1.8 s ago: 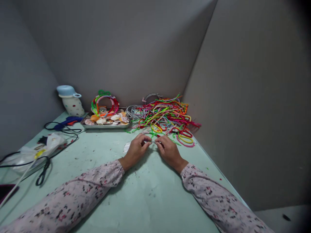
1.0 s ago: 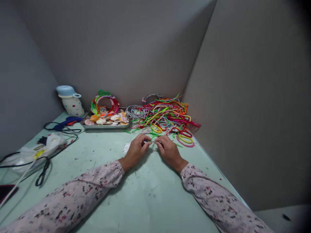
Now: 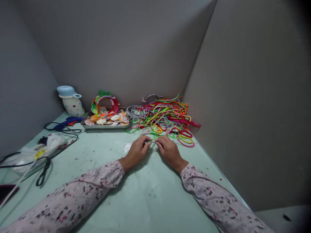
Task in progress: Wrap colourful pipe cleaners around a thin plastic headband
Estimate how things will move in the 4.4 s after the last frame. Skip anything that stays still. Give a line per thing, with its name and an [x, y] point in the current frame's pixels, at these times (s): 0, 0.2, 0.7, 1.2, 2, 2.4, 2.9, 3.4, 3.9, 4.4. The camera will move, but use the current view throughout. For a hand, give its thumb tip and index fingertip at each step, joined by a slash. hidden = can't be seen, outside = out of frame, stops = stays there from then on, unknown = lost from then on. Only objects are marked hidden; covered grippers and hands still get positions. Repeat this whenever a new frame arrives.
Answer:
green pipe cleaner: [155, 137] [154, 138] [153, 144] stops

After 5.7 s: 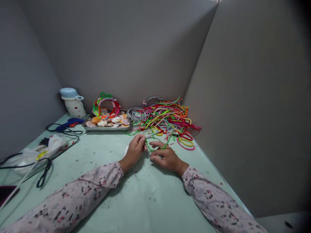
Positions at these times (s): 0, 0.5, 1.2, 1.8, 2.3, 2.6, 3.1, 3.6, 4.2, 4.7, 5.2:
thin plastic headband: [151, 137] [150, 137] [155, 144] stops
green pipe cleaner: [161, 149] [166, 146] [170, 168] [170, 170] [169, 169] [169, 169] [170, 169] [172, 162] [171, 153] [167, 145] [169, 146]
left hand: [145, 137]/[146, 141] [144, 135]/[145, 140] [152, 144]/[152, 148] [152, 147]/[152, 149] [150, 147]/[152, 145] [150, 146]/[152, 142] [149, 147]/[151, 144] stops
right hand: [153, 158]/[151, 158] [156, 150]/[152, 144] [160, 145]/[158, 140] [160, 145]/[157, 142] [160, 144]/[157, 142] [160, 145]/[157, 142] stops

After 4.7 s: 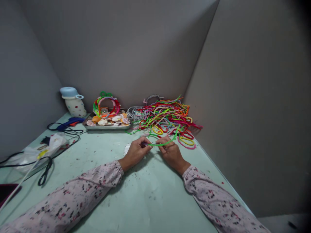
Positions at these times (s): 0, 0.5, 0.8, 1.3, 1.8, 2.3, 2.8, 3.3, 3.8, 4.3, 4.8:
green pipe cleaner: [167, 144] [169, 144] [166, 141] [160, 138] [156, 138] [156, 139] [156, 139] [154, 138] stops

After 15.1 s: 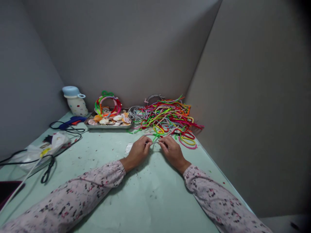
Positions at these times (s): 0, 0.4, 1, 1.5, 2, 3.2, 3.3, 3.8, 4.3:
thin plastic headband: [155, 142] [156, 142] [155, 142] [151, 134] [151, 134] [152, 134] [152, 135] [152, 131] [151, 136]
green pipe cleaner: [155, 138] [156, 138] [155, 138] [151, 131] [151, 132] [151, 131] [151, 131] [151, 129] [152, 133]
left hand: [150, 143]/[152, 145] [151, 142]/[152, 143] [150, 141]/[151, 145] [146, 135]/[148, 138] [146, 135]/[147, 139] [146, 135]/[148, 138] [146, 135]/[148, 139] [145, 133]/[147, 136] [148, 135]/[148, 138]
right hand: [160, 143]/[158, 142] [160, 143]/[158, 142] [160, 142]/[158, 141] [156, 134]/[154, 133] [156, 134]/[154, 132] [158, 134]/[155, 133] [158, 135]/[155, 133] [158, 134]/[160, 127] [152, 142]/[150, 138]

